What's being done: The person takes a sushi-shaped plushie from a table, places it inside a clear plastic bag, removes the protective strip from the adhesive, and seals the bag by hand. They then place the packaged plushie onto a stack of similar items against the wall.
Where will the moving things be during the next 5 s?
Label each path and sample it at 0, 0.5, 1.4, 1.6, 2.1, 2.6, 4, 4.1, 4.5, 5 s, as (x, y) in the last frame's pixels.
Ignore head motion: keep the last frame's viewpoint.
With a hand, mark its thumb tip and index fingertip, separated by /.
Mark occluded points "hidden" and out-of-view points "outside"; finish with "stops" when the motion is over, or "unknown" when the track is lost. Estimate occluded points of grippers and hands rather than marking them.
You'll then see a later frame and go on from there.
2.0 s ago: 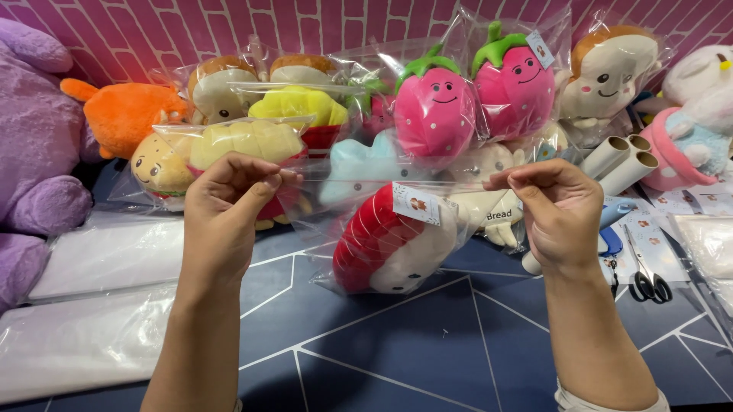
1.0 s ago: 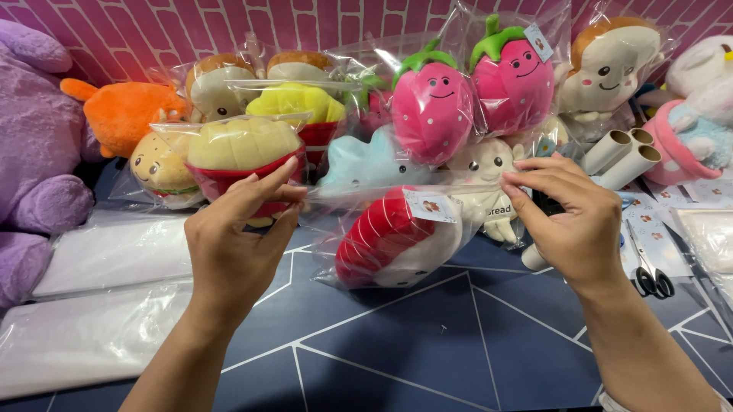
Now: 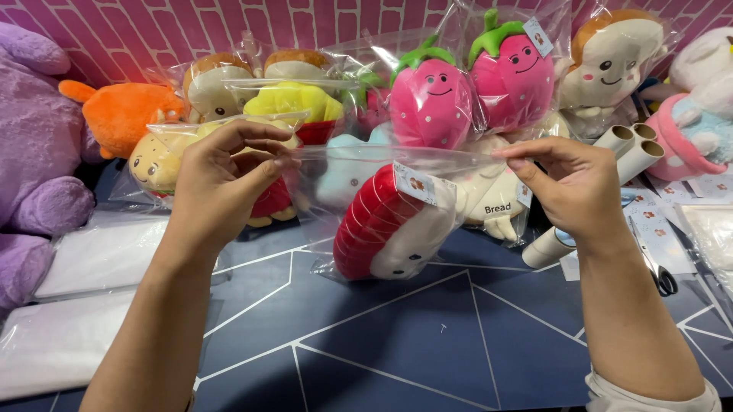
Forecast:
red and white sushi plushie in clear plastic bag: (394, 222) (389, 218) (396, 222) (393, 224) (395, 220) (400, 226) (407, 231) (408, 232) (408, 235) (403, 236)
left hand: (286, 161)/(288, 138) (294, 165)/(241, 101) (292, 145)/(285, 115) (291, 149)/(284, 119) (284, 158)/(283, 160) (309, 185)/(319, 173) (277, 175)/(300, 165) (284, 176)/(300, 161) (284, 175)/(293, 180) (274, 175)/(290, 172)
right hand: (508, 160)/(504, 152) (489, 159)/(505, 137) (520, 151)/(537, 129) (503, 158)/(519, 128) (512, 152)/(524, 157) (510, 151)/(507, 155) (516, 171)/(518, 157) (518, 169)/(521, 156) (521, 174)/(527, 161) (527, 175)/(523, 166)

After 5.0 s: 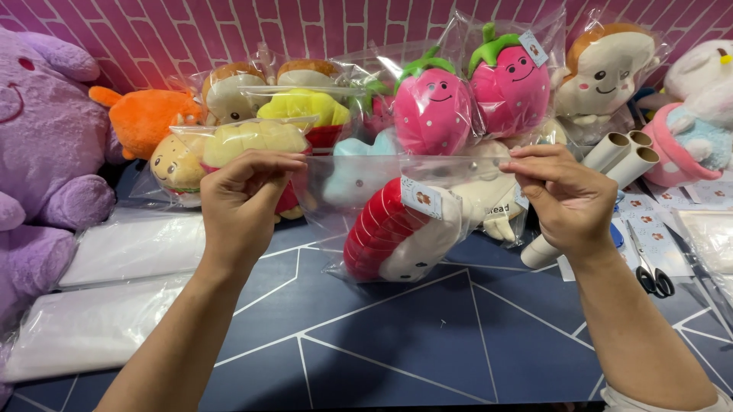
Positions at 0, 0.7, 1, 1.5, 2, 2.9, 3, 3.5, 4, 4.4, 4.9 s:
red and white sushi plushie in clear plastic bag: (402, 228) (394, 229) (399, 230) (399, 232) (397, 237) (391, 222) (388, 207) (383, 241) (384, 232) (383, 226) (381, 213)
left hand: (286, 170)/(300, 167) (275, 178)/(288, 146) (292, 177)/(290, 151) (298, 192)/(302, 149) (307, 215)/(311, 169) (294, 154)/(299, 133) (284, 141)/(288, 109) (290, 273)/(282, 264) (286, 240)/(301, 246) (310, 239)/(314, 229) (294, 198)/(296, 195)
right hand: (517, 174)/(513, 165) (504, 188)/(507, 168) (516, 170)/(513, 166) (506, 192)/(496, 165) (501, 191)/(494, 174) (490, 150)/(491, 128) (494, 137)/(498, 116) (485, 243)/(491, 242) (482, 219)/(462, 219) (468, 234)/(460, 210) (464, 194)/(460, 190)

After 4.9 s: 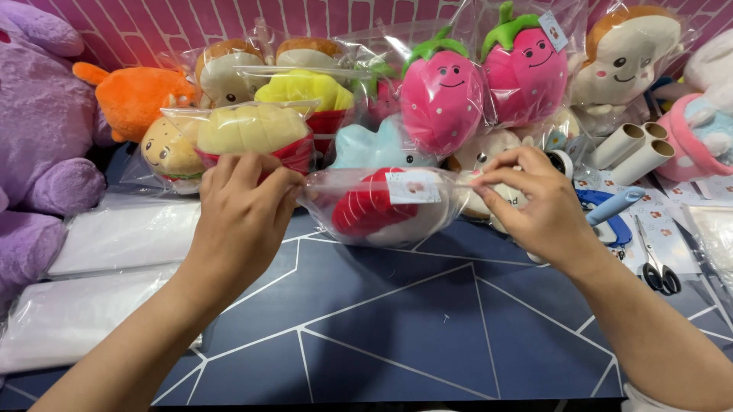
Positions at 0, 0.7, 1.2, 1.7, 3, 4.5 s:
red and white sushi plushie in clear plastic bag: (388, 207) (382, 242) (383, 240) (376, 226) (385, 232) (380, 254)
left hand: (296, 189)/(297, 186) (301, 278)/(310, 278) (307, 261)/(313, 273) (286, 236)/(290, 239) (339, 237)/(348, 206) (327, 275)/(312, 286)
right hand: (478, 188)/(473, 183) (476, 263)/(472, 263) (462, 257)/(473, 247) (449, 231)/(447, 226) (446, 221)/(443, 223) (451, 258)/(486, 266)

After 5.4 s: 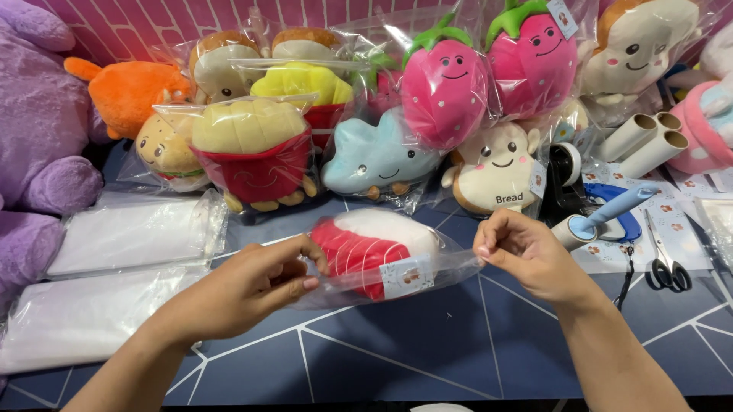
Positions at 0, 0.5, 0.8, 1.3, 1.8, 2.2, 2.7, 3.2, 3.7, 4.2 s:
left hand: (319, 280)/(319, 282) (333, 319)/(323, 304) (323, 334)/(317, 331) (320, 341)/(310, 330) (312, 329)/(295, 306) (312, 333)/(279, 288) (316, 337)/(290, 290) stops
right hand: (480, 250)/(493, 250) (468, 292)/(470, 293) (457, 301)/(458, 305) (455, 302)/(456, 302) (452, 306)/(449, 299) (451, 305)/(451, 294) (454, 316)/(452, 310) (451, 318)/(445, 308) (443, 309)/(446, 313) (451, 292)/(449, 283)

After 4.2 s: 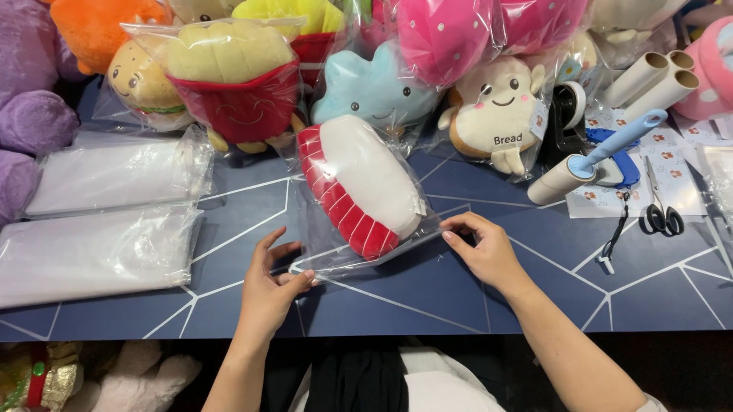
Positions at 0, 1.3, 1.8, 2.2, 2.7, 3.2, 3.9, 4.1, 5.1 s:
lint roller with light blue handle: (586, 162) (586, 162) (566, 149) (568, 141) stops
right hand: (443, 233)/(441, 225) (632, 158)/(643, 145) (577, 125)/(591, 143) (577, 117)/(582, 122) (606, 135)/(597, 139) (611, 147)/(594, 143) (609, 165)/(608, 169) (608, 159)/(611, 169) (606, 169)/(603, 172)

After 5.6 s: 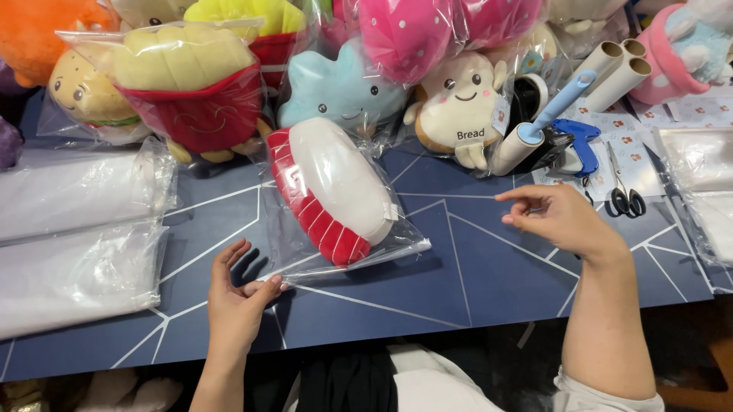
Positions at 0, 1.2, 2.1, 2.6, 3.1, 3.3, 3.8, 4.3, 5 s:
right hand: (505, 220)/(495, 205) (419, 260)/(399, 245) (436, 267)/(438, 262) (400, 266)/(402, 261) (400, 259)/(399, 251) (402, 252)/(401, 234) (403, 254)/(406, 253) (401, 245)/(400, 247) (397, 255)/(402, 253)

